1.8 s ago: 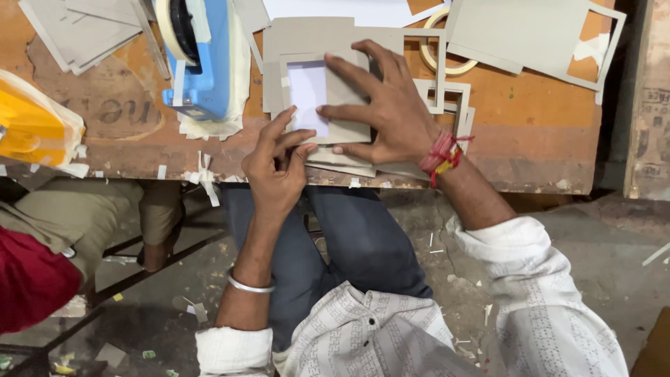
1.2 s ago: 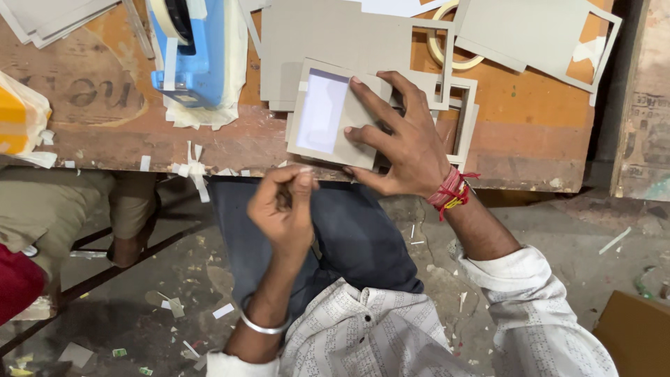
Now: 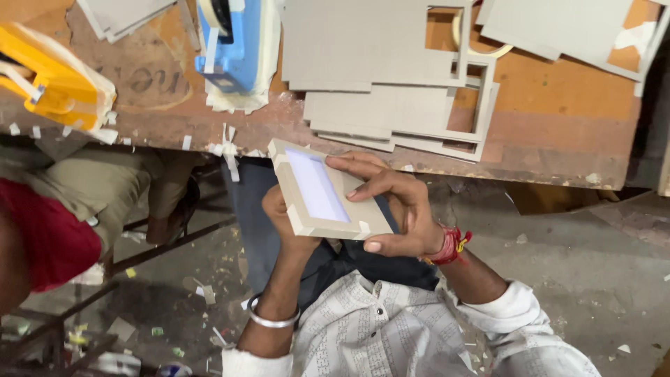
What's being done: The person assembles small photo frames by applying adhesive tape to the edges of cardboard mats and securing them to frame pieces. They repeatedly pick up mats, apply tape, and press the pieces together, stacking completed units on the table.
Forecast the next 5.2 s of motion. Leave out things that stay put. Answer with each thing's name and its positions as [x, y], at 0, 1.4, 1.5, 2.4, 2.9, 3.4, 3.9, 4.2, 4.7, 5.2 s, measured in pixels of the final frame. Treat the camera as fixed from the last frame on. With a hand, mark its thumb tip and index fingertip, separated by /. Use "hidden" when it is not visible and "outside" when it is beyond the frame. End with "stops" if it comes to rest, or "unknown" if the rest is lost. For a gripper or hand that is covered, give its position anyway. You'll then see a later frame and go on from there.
folded grey cardboard window box: [327, 192] [356, 113] [372, 111] [383, 82] [396, 87] [392, 88] [386, 87] [380, 97] [378, 108] [381, 107]
left hand: [324, 189]/[320, 188] [325, 158]/[312, 136] [348, 160]/[332, 143] [346, 142]/[344, 127] [351, 121]/[352, 92] [351, 124]/[347, 111] [348, 126]/[348, 114] [342, 131]/[339, 120] [337, 140]/[333, 130] [199, 44]/[197, 37]
right hand: [368, 245]/[355, 199] [454, 164]/[473, 147] [442, 168]/[476, 124] [419, 144]/[399, 156] [391, 144]/[404, 135] [393, 145]/[406, 142] [376, 140]/[397, 100] [379, 150]/[390, 114] [373, 156]/[384, 121] [378, 157]/[386, 120]

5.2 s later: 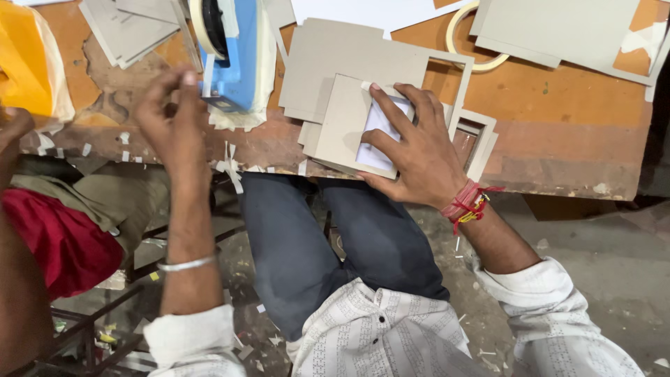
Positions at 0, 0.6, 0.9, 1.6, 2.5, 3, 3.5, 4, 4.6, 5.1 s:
folded grey cardboard window box: [364, 126] [361, 128] [360, 133] [359, 135] [352, 134] [349, 136] [351, 135] [347, 135] [350, 134] [355, 134]
piece of white tape: [207, 75] [159, 83] [140, 73] [122, 77] [146, 83] [158, 87] [190, 99] [266, 181] [312, 196] [285, 156]
piece of white tape: hidden hidden hidden hidden [204, 37] [207, 109] [203, 101] [287, 177] [326, 178] [328, 169]
left hand: [189, 75]/[187, 70] [176, 98]/[154, 85] [203, 89]/[142, 69] [198, 99]/[127, 75] [213, 60]/[130, 25] [209, 108]/[152, 85] [192, 108]/[172, 97] [282, 187]/[256, 175] [327, 210]/[306, 186] [309, 173]/[284, 153]
right hand: [365, 174]/[369, 137] [361, 177]/[368, 141] [361, 180]/[365, 145] [358, 183]/[364, 147] [352, 187]/[359, 149] [351, 187]/[358, 150] [350, 185]/[359, 151] [351, 186]/[356, 150] [353, 183]/[357, 149] [358, 185]/[363, 150]

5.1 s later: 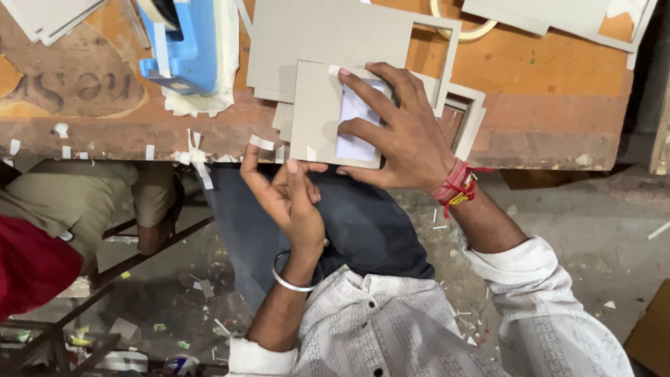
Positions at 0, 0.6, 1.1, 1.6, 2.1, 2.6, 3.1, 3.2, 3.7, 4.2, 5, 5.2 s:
folded grey cardboard window box: [338, 114] [342, 120] [342, 105] [336, 106] [492, 59] hidden hidden hidden hidden hidden hidden hidden
grey cardboard blank with window: [345, 40] [345, 40] [345, 40] [345, 40] [345, 40] [345, 40] [345, 40] [345, 40] [334, 53] [366, 87] [370, 116] [307, 172]
stack of grey cardboard blanks: [343, 46] [343, 46] [343, 46] [343, 46] [343, 46] [343, 46] [343, 46] [343, 46] [331, 65] [358, 103] [332, 116] [332, 116]
piece of white tape: [262, 142] [255, 143] [244, 170] [310, 205] [325, 201] [323, 191] [321, 193] [325, 195] [327, 201] [322, 201] [292, 198] [287, 197]
piece of white tape: [311, 154] [316, 157] [314, 143] [317, 146] [426, 128] hidden hidden hidden hidden hidden hidden hidden
left hand: [291, 160]/[260, 139] [315, 157]/[249, 141] [286, 185]/[239, 169] [325, 215]/[312, 200] [333, 207]/[328, 196] [328, 198]/[326, 191] [327, 200]/[326, 193] [330, 202]/[329, 196] [333, 208]/[331, 201] [328, 206]/[326, 203] [316, 213]/[293, 195] [305, 214]/[253, 191]
right hand: [344, 170]/[347, 131] [344, 180]/[356, 141] [340, 170]/[354, 135] [348, 156]/[361, 148] [479, 133]/[489, 140] unknown

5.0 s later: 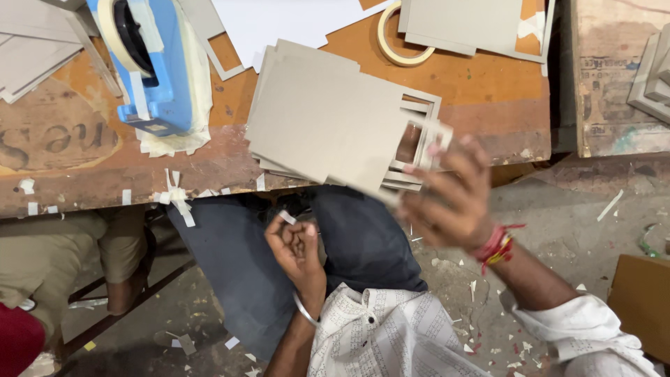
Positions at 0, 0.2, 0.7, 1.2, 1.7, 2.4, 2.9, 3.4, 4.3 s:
grey cardboard blank with window: [351, 134] [298, 192] [350, 234] [362, 263] [388, 323] [342, 277] [378, 305] [342, 95] [343, 99]
piece of white tape: [287, 217] [283, 215] [270, 210] [290, 199] [376, 264] [272, 197] [345, 257] hidden hidden
left hand: [311, 228]/[287, 214] [304, 226]/[251, 212] [320, 243]/[263, 209] [317, 257]/[289, 198] [344, 325]/[369, 242] [302, 241]/[270, 195] [350, 322]/[341, 242] [318, 182]/[293, 159] [318, 163]/[306, 151]
right hand: [389, 211]/[402, 199] [358, 303]/[353, 272] [400, 210]/[407, 194] [409, 230]/[400, 217] [427, 278]/[421, 268] [376, 266]/[377, 231] [403, 277]/[392, 263] [333, 169]/[327, 146] [326, 158]/[340, 130]

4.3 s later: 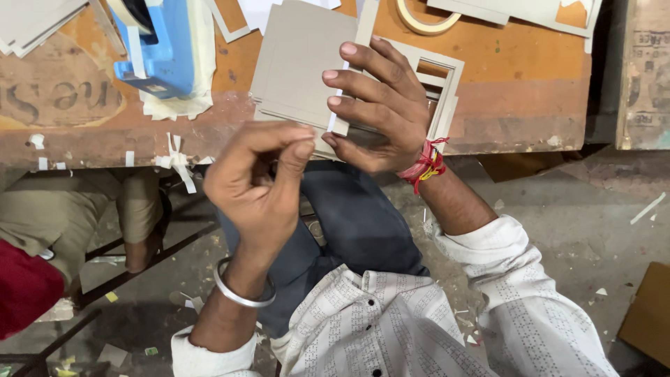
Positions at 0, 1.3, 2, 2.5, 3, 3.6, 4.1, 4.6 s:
grey cardboard blank with window: [352, 68] [347, 76] [346, 83] [347, 60] [348, 65] [354, 53] [280, 81] [378, 66]
left hand: [308, 137]/[296, 123] [332, 147]/[285, 104] [318, 143]/[280, 111] [337, 124]/[302, 89] [342, 145]/[307, 138] [332, 223]/[320, 212] [333, 220]/[329, 214] [332, 217]/[327, 211]
right hand: [323, 132]/[336, 101] [322, 148]/[327, 114] [326, 153]/[335, 97] [320, 133]/[352, 88] [316, 142]/[337, 94] [323, 136]/[325, 114] [313, 166]/[316, 139] [334, 140]/[356, 134]

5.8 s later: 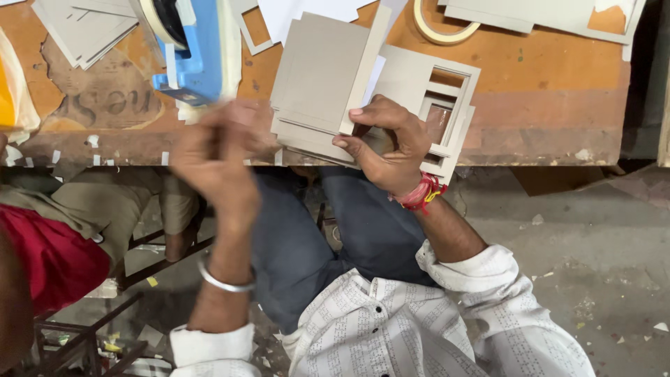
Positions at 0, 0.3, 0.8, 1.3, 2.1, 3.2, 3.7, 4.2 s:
grey cardboard blank with window: [366, 68] [369, 64] [371, 62] [369, 67] [366, 66] [361, 54] [358, 57] [354, 50]
piece of white tape: hidden [175, 66] [152, 102] [125, 93] [281, 85] [311, 44] [324, 73] [319, 68]
piece of white tape: hidden hidden hidden [174, 87] [343, 139] [347, 115] [347, 115] hidden
left hand: [238, 111]/[236, 103] [152, 58]/[156, 62] [161, 100]/[162, 105] [182, 98]/[121, 90] [341, 129]/[279, 85] [339, 110]/[303, 48] [338, 104]/[325, 73] [341, 105]/[316, 72]
right hand: [336, 137]/[360, 113] [338, 135]/[361, 110] [338, 135]/[363, 111] [338, 137]/[362, 112] [343, 136]/[358, 113] [340, 131]/[351, 101] [338, 131]/[352, 94] [336, 130]/[349, 91]

